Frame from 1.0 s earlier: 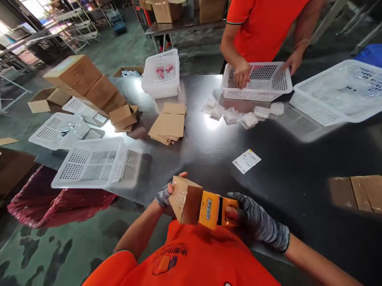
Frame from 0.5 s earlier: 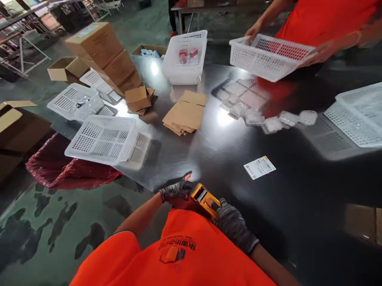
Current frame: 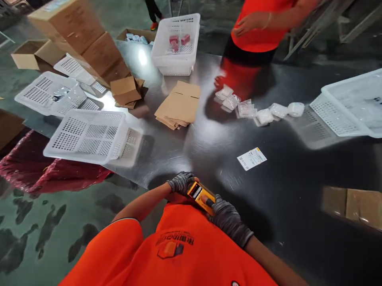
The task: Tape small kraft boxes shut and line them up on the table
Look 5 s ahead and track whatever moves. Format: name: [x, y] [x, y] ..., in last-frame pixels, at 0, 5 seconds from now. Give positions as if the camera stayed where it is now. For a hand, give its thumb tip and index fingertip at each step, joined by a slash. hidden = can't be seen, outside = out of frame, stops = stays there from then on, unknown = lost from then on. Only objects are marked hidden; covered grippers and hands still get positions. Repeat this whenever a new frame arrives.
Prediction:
yellow tape dispenser: [202, 196] [259, 217]
small kraft box: [178, 197] [185, 170]
left hand: [191, 199]/[197, 186] [188, 149]/[182, 156]
right hand: [207, 211]/[202, 198] [186, 159]/[185, 165]

